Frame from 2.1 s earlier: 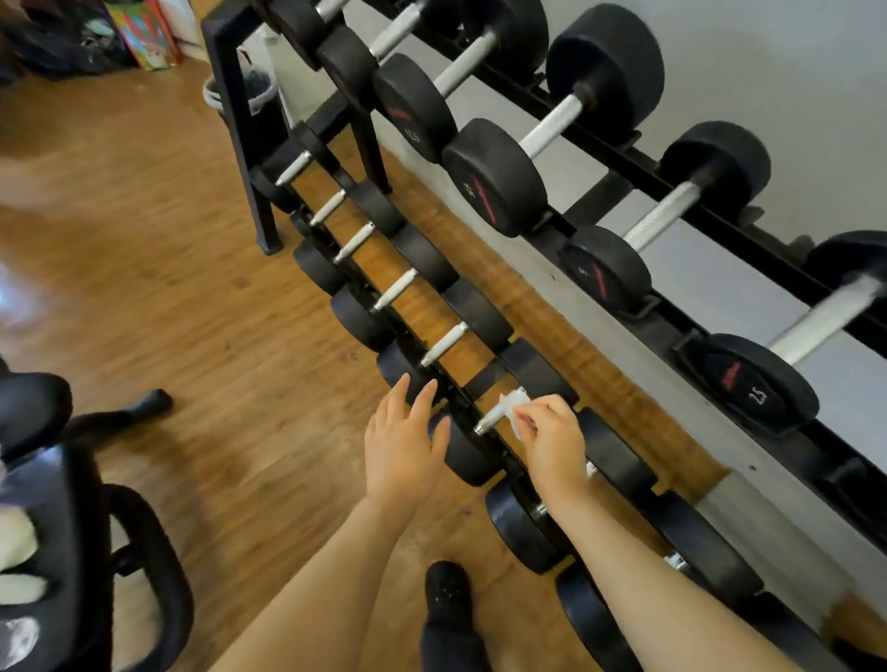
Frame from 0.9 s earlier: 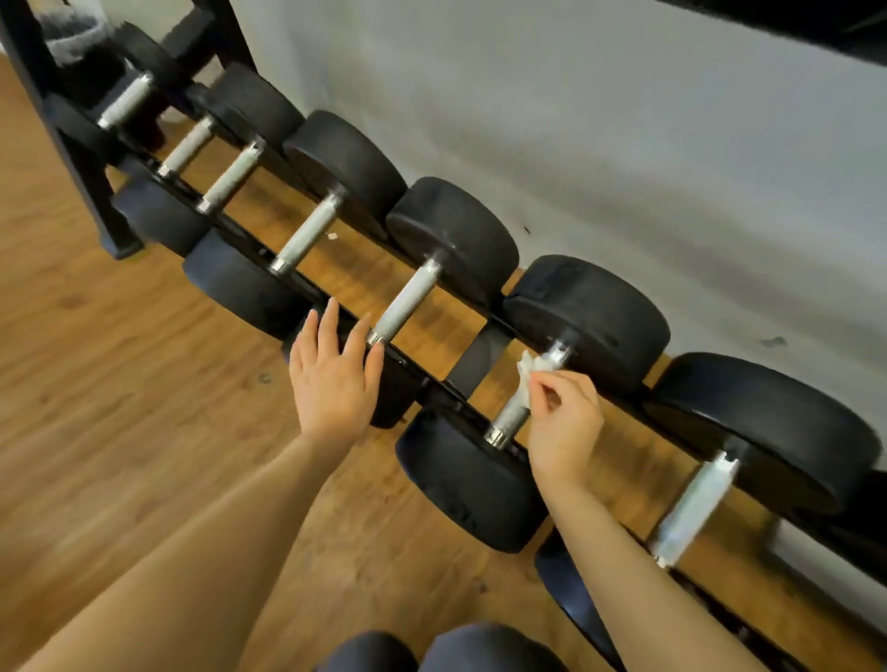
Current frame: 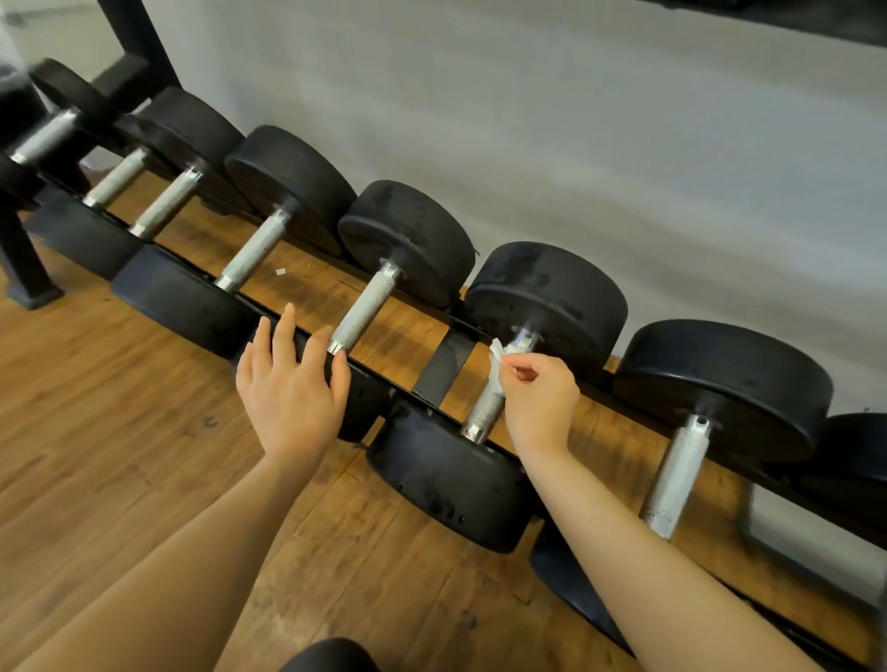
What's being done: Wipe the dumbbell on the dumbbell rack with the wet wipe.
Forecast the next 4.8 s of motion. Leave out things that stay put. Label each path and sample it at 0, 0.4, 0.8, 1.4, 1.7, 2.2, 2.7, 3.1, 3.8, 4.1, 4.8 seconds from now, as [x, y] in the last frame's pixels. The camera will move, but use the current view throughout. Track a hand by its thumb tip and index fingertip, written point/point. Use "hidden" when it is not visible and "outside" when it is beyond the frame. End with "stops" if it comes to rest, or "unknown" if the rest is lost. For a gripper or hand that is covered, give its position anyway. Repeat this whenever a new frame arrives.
white wet wipe: [498, 360] [523, 339] [514, 352] [507, 343] [508, 341] [512, 341] [517, 342] [515, 344] [509, 345] [506, 344] [488, 368]
right hand: [507, 364]/[503, 360] [526, 358]/[530, 343] [521, 366]/[522, 349] [513, 362]/[517, 338] [527, 384]/[513, 342] [521, 371]/[518, 339] [512, 370]/[512, 345] [518, 361]/[512, 343] [525, 378]/[512, 344] [520, 375]/[509, 342] [498, 376]/[483, 354]

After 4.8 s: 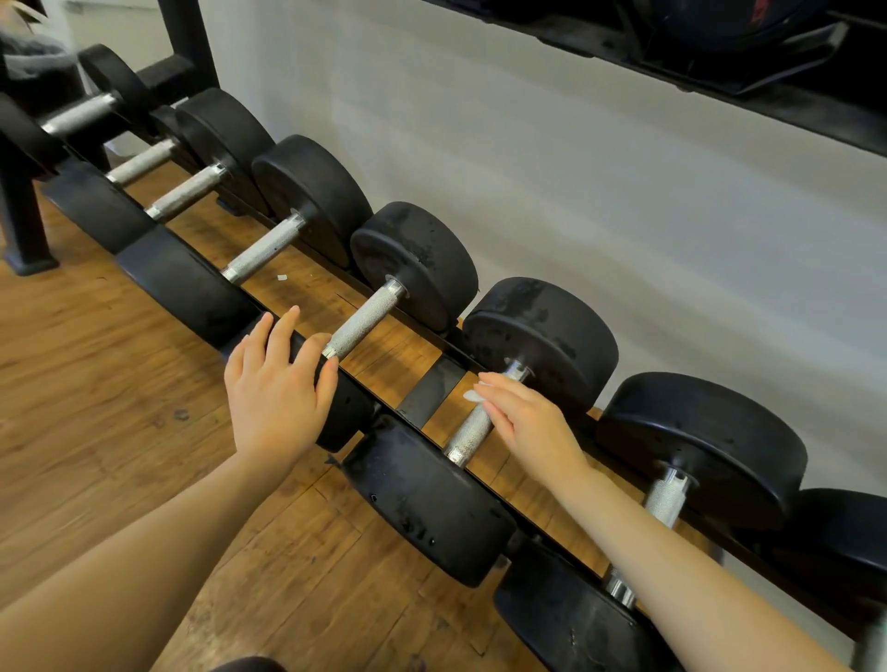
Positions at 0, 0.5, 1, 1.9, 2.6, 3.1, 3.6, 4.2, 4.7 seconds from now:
white wet wipe: [477, 395] [483, 386] [469, 408] [456, 427] [485, 397] [484, 391] [478, 396] [478, 401] [477, 404]
right hand: [486, 405]/[474, 381] [498, 387]/[484, 367] [487, 423]/[472, 397] [477, 433]/[461, 409] [496, 417]/[489, 390] [493, 405]/[488, 386] [486, 408]/[480, 393] [488, 418]/[483, 398] [490, 419]/[483, 398]

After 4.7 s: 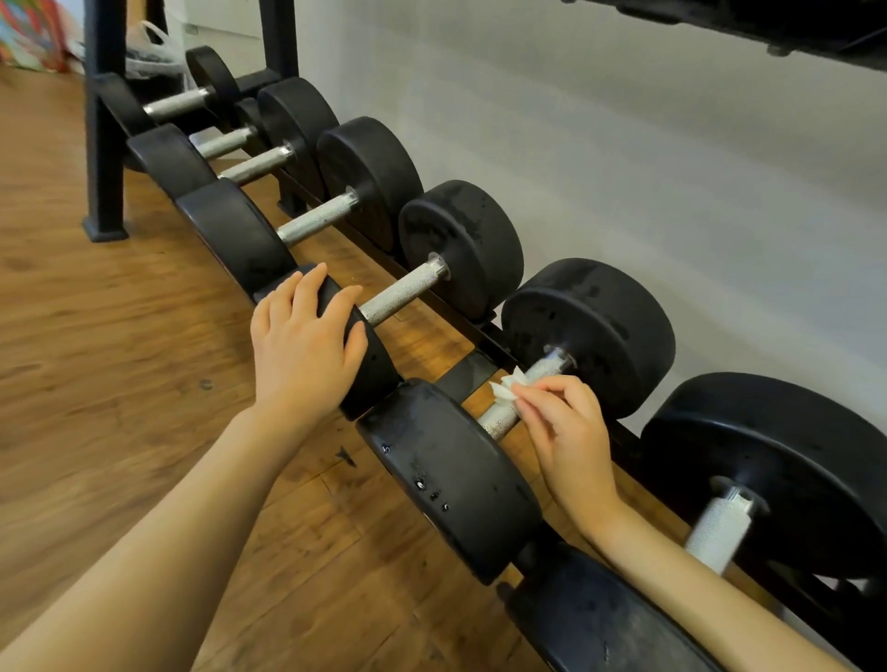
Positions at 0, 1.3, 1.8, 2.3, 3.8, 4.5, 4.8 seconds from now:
white wet wipe: [509, 385] [517, 389] [526, 389] [511, 393] [505, 405] [495, 408] [491, 406]
right hand: [521, 402]/[516, 381] [531, 406]/[525, 386] [532, 401]/[534, 377] [525, 412]/[520, 387] [515, 424]/[507, 400] [503, 422]/[494, 406] [499, 413]/[489, 403]

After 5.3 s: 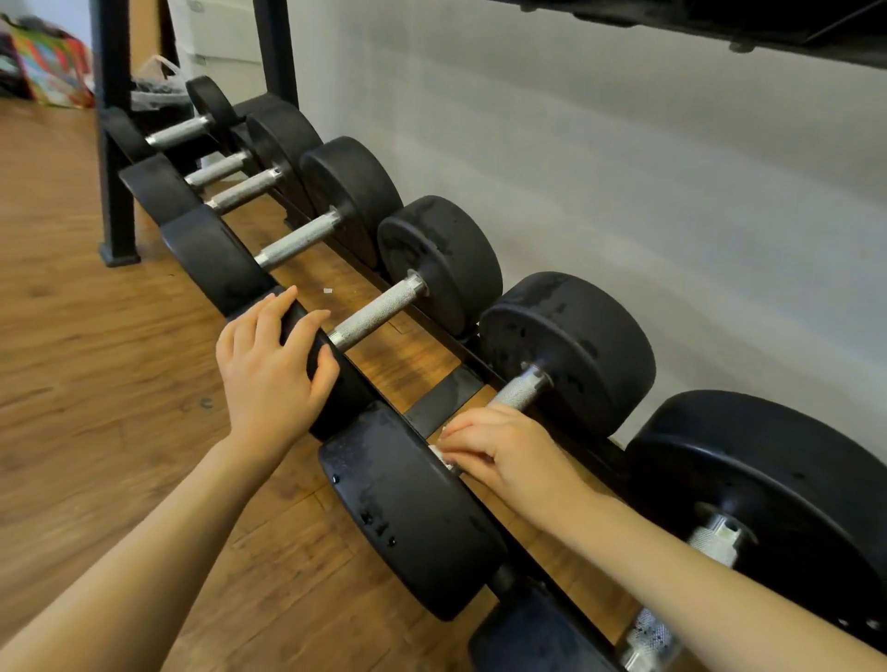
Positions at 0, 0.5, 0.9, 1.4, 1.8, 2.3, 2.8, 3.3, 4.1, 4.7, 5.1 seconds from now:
white wet wipe: [439, 453] [442, 440] [453, 440] [456, 445] [455, 448] [459, 448] [465, 445] [496, 422] [464, 407] [343, 482] [357, 501]
right hand: [443, 454]/[434, 446] [446, 438]/[443, 437] [459, 451]/[447, 436] [472, 457]/[456, 440] [469, 458]/[460, 446] [467, 460]/[459, 450] [475, 458]/[467, 450] [498, 430]/[492, 420] [475, 419]/[464, 406] [356, 482]/[340, 469] [388, 522]/[351, 483]

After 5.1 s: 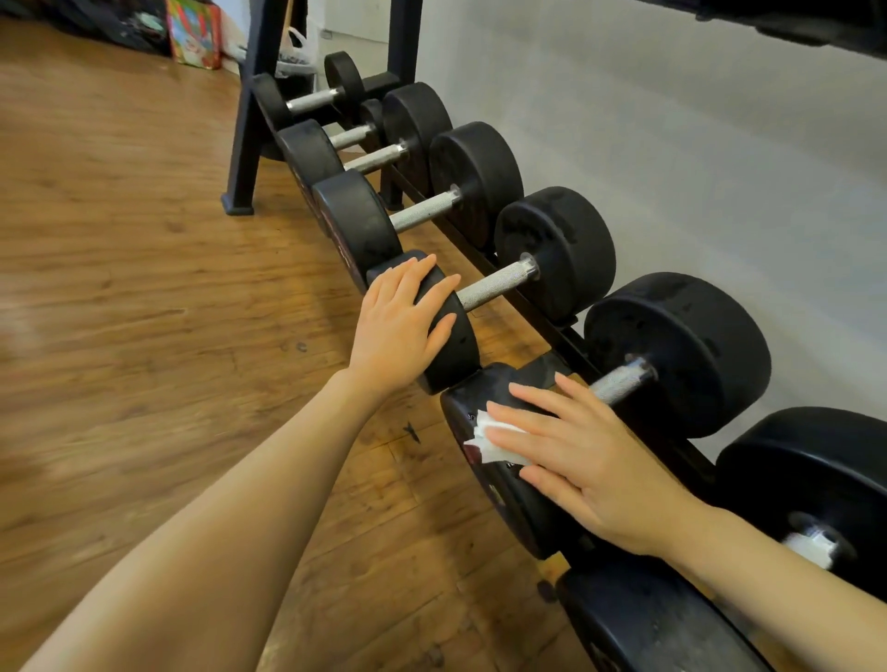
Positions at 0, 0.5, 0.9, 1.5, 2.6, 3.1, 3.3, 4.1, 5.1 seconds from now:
white wet wipe: [492, 438] [496, 460] [493, 460] [481, 424] [509, 281] [488, 266] [495, 265] [506, 265] [506, 260]
left hand: [445, 314]/[446, 275] [448, 313]/[446, 275] [448, 312]/[446, 275] [446, 314]/[446, 276] [438, 294]/[432, 256] [431, 261]/[421, 249] stops
right hand: [520, 459]/[486, 423] [523, 482]/[486, 432] [517, 484]/[485, 432] [489, 456]/[464, 400] [511, 278]/[510, 262] [488, 269]/[490, 249] [496, 267]/[501, 248] [512, 281]/[517, 258] [485, 281]/[519, 248]

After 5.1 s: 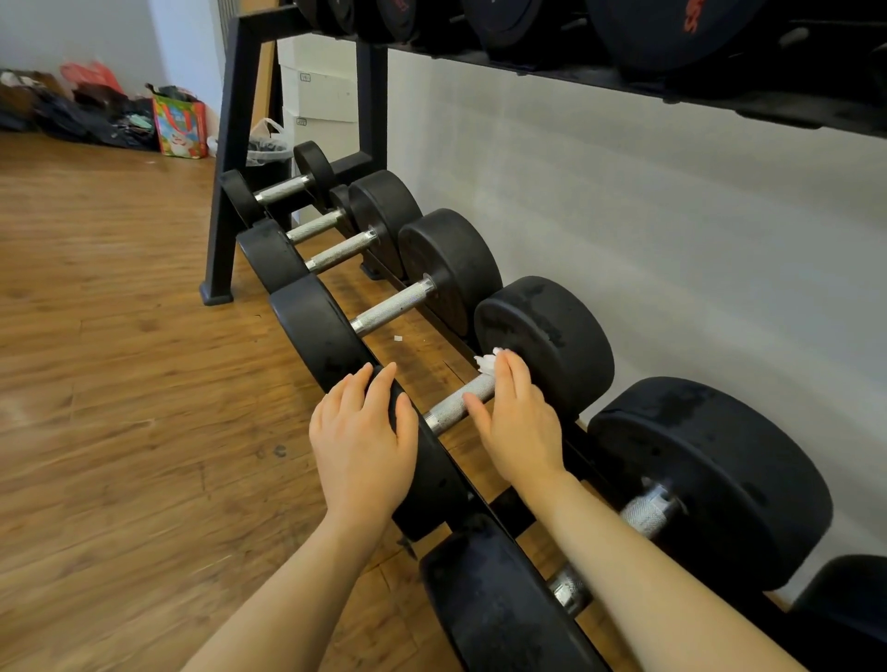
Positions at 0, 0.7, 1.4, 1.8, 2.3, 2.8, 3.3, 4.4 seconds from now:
white wet wipe: [488, 364] [492, 371] [482, 373] [498, 365] [505, 369] [494, 376] [504, 372] [490, 379]
right hand: [466, 393]/[502, 346] [506, 395]/[507, 371] [489, 389]/[488, 380] [506, 380]/[507, 371] [510, 394]/[513, 381] [502, 386]/[502, 386] [509, 385]/[509, 382] [493, 387]/[495, 382]

